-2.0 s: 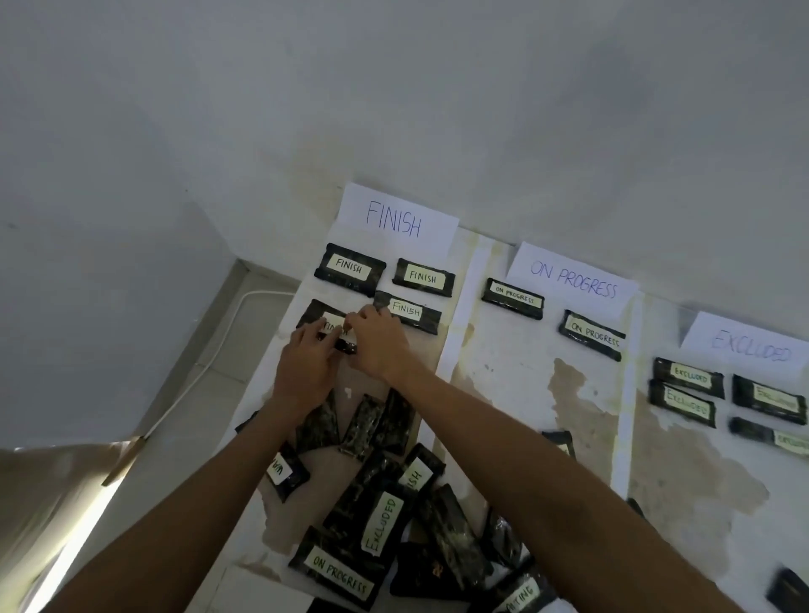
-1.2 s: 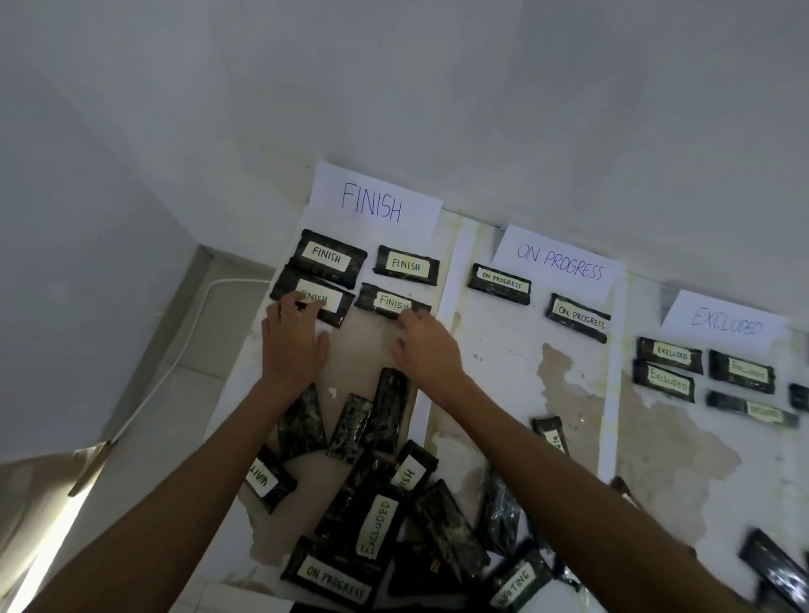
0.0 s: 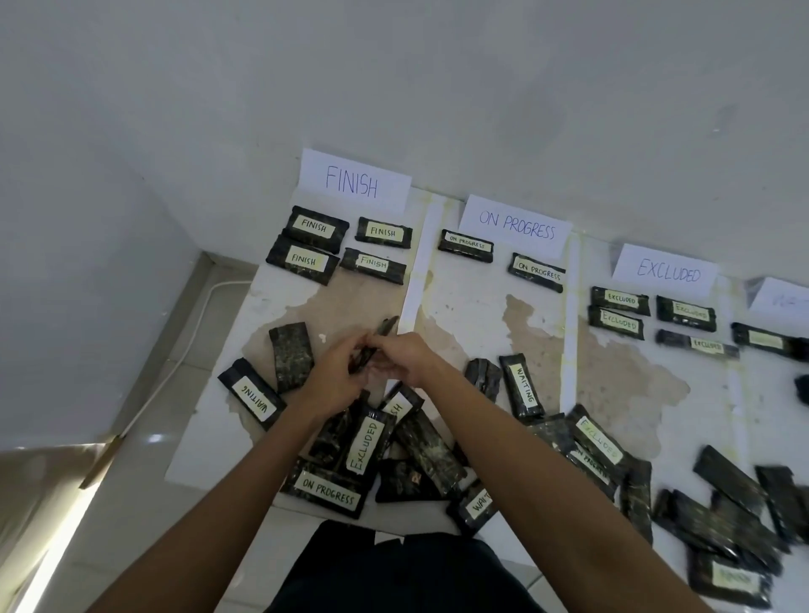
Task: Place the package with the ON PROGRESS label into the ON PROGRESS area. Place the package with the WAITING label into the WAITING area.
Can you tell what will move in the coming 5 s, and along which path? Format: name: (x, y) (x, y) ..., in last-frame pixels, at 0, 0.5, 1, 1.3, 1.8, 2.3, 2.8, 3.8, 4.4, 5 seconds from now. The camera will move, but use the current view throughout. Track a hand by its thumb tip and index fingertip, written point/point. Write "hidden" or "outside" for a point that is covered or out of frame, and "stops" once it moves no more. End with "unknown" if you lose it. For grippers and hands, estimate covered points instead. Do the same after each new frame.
long black ON PROGRESS package: (372, 345) (365, 340) (437, 321) (466, 284) (461, 278) stops
small black WAITING package: (521, 386) (521, 386) (521, 386) (521, 386) (521, 386) (511, 380) (572, 379) (754, 374) (757, 375) (778, 378)
left hand: (368, 370)/(373, 335) (344, 345)/(348, 319) (406, 324)/(407, 295) (443, 307)/(445, 270) (440, 299)/(443, 264) (472, 386)/(475, 367) (547, 387)/(556, 361) (727, 392)/(742, 357) (708, 382)/(721, 348) (745, 473)/(738, 449)
right hand: (362, 338)/(367, 351) (387, 359)/(382, 318) (450, 337)/(452, 305) (475, 299)/(480, 274) (482, 295)/(480, 270) (513, 401)/(529, 374) (588, 411)/(592, 371) (786, 399)/(775, 371) (789, 394)/(773, 366) (774, 508)/(777, 471)

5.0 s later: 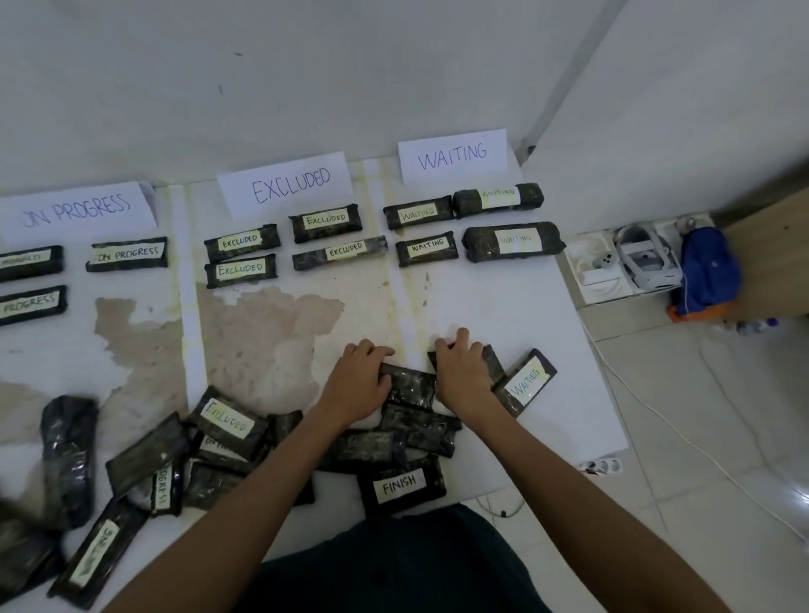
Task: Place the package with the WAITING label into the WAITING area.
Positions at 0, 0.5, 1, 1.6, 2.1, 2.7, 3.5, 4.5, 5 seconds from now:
flat black WAITING package: (449, 367) (445, 361) (409, 350) (453, 348) (523, 290) stops
black package with green WAITING lettering: (525, 382) (525, 382) (525, 382) (525, 382) (525, 382) (534, 370) (448, 286) stops
small black ON PROGRESS package: (492, 365) (492, 365) (492, 365) (492, 365) (492, 365) (492, 365) (483, 365) (454, 363) (320, 373)
left hand: (387, 372)/(390, 347) (418, 366)/(420, 347) (405, 353)/(401, 351) (427, 380)/(430, 377) (485, 332)/(488, 325) (527, 395)/(532, 355) (446, 300)/(458, 266) (430, 354)/(431, 352) (280, 389)/(274, 364)
right hand: (445, 385)/(444, 345) (459, 335)/(465, 322) (422, 356)/(430, 340) (442, 388)/(461, 352) (557, 306)/(531, 287) (540, 312)/(527, 277) (474, 383)/(490, 345) (455, 384)/(459, 342) (339, 392)/(328, 359)

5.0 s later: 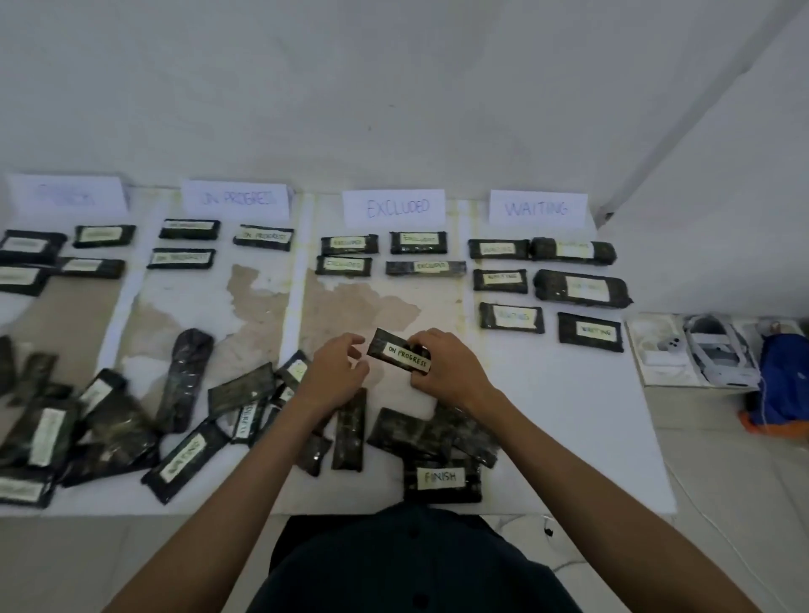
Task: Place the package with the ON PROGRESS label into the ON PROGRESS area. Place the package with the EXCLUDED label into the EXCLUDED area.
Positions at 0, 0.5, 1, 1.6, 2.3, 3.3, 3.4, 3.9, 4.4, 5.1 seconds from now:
small black ON PROGRESS package: (401, 354) (272, 287) (254, 259) stops
thick rolled black EXCLUDED package: (185, 379) (185, 379) (185, 379) (197, 368) (223, 341) (399, 296) (412, 291) (427, 291) stops
flat black EXCLUDED package: (297, 370) (297, 370) (297, 370) (297, 370) (297, 370) (297, 370) (297, 370) (297, 370) (302, 375) (334, 280)
left hand: (365, 359)/(363, 339) (219, 317)/(224, 299) (219, 283)/(220, 267) (203, 389)/(185, 354) (216, 344)/(214, 332) (356, 306)/(359, 283) (371, 305)/(375, 280) (344, 314)/(358, 296) (288, 365)/(302, 346) (306, 296)/(312, 273)
right hand: (413, 374)/(409, 345) (287, 303)/(284, 285) (274, 267)/(263, 255) (226, 324)/(230, 304) (206, 361)/(238, 322) (426, 312)/(409, 291) (440, 308)/(423, 286) (415, 321)/(409, 294) (299, 397)/(309, 366) (346, 299)/(342, 275)

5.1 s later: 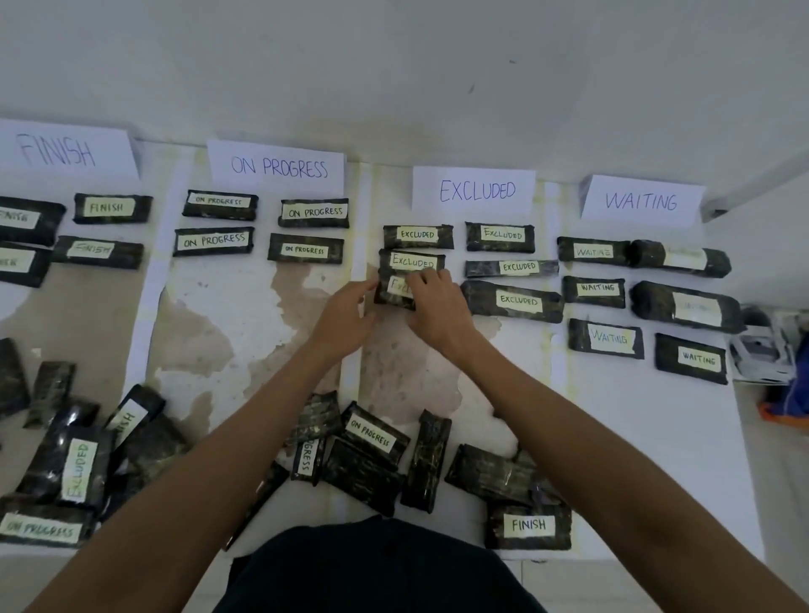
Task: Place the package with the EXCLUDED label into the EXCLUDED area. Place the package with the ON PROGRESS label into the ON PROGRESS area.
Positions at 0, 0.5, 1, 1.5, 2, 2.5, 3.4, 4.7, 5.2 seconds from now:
flat black EXCLUDED package: (316, 416) (316, 416) (305, 417) (276, 410) (313, 410) (404, 342) stops
black ON PROGRESS package: (373, 434) (373, 434) (373, 434) (373, 434) (373, 434) (373, 434) (361, 429) (301, 284) (301, 284)
narrow black ON PROGRESS package: (308, 456) (308, 456) (308, 456) (308, 456) (308, 456) (308, 456) (308, 456) (308, 456) (269, 431)
left hand: (371, 308)/(376, 277) (361, 326)/(374, 300) (300, 441)/(297, 395) (261, 421)/(268, 379) (285, 401)/(309, 376) (378, 361)/(385, 338) (304, 417)/(302, 378) (257, 398)/(263, 370) (228, 430)/(236, 401)
right hand: (417, 311)/(412, 280) (424, 314)/(413, 292) (345, 417)/(335, 390) (313, 425)/(308, 397) (337, 419)/(320, 384) (414, 365)/(419, 325) (369, 442)/(360, 409) (301, 405)/(309, 379) (268, 441)/(280, 384)

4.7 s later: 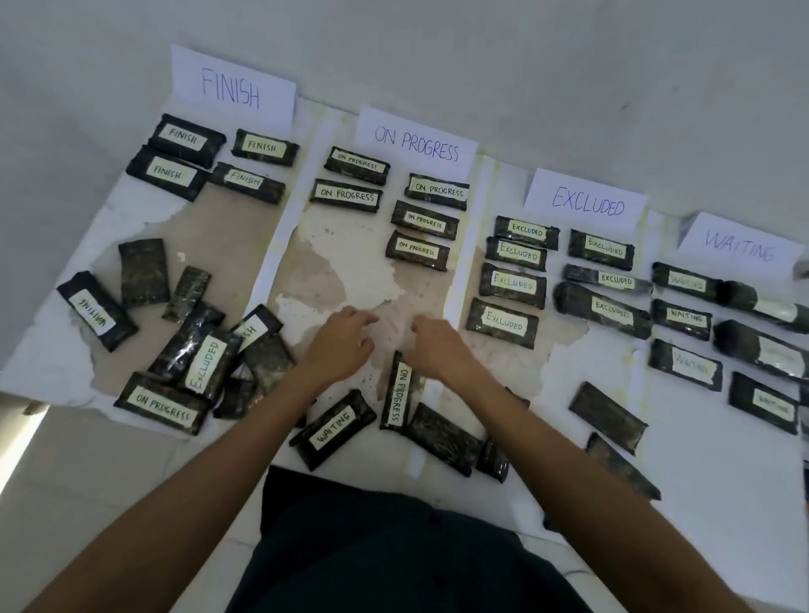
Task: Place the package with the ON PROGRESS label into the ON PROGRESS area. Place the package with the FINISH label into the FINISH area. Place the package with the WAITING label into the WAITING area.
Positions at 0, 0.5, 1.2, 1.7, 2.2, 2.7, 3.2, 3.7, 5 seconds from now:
narrow black ON PROGRESS package: (399, 392) (373, 368) (335, 227) (343, 230) stops
small black FINISH package: (253, 330) (253, 330) (253, 330) (253, 330) (258, 305) (255, 280) (232, 221) (230, 204) (237, 207)
left hand: (368, 337)/(374, 315) (342, 357)/(349, 335) (275, 237)/(284, 214) (250, 297)/(265, 283) (238, 305)/(251, 283) (218, 281)/(240, 264) (185, 217)/(194, 196) (158, 222)/(164, 210) (149, 250)/(165, 221)
right hand: (407, 352)/(414, 332) (367, 378)/(387, 330) (341, 228)/(332, 219) (267, 307)/(290, 297) (277, 299)/(283, 292) (269, 295)/(260, 251) (242, 243)/(249, 212) (233, 221)/(249, 197) (182, 272)/(154, 241)

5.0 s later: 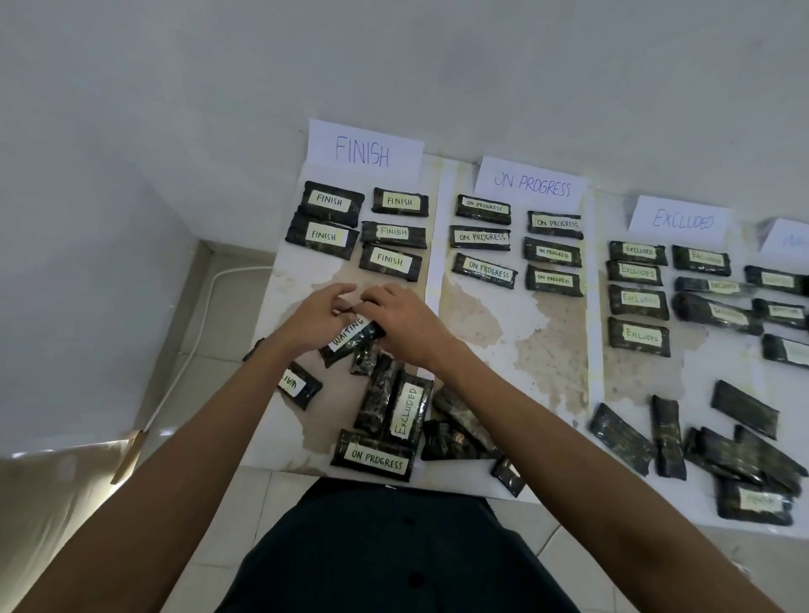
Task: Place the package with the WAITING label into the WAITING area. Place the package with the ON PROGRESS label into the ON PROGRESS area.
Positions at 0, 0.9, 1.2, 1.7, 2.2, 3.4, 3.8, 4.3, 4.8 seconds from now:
wide mottled black WAITING package: (350, 337) (576, 388) (716, 406) outside (800, 385) outside stops
wide black ON PROGRESS package: (745, 408) (745, 408) (745, 408) (745, 408) (743, 410) (684, 375) (590, 328) (555, 318) (560, 319)
long black WAITING package: (508, 474) (508, 474) (508, 474) (508, 474) (508, 474) (508, 474) (508, 474) (508, 474) (524, 447)
left hand: (355, 315)/(356, 286) (567, 367)/(581, 354) (700, 385)/(707, 368) (751, 391)/(756, 377) (729, 418)/(742, 391) (689, 394)/(666, 369) (553, 350)/(531, 325) (527, 343)/(512, 318) (527, 489)/(512, 448)
right hand: (388, 331)/(360, 306) (585, 414)/(592, 366) (727, 436)/(731, 389) outside outside (688, 408)/(688, 368) (613, 347)/(596, 323) (572, 336)/(560, 310) (545, 449)/(520, 418)

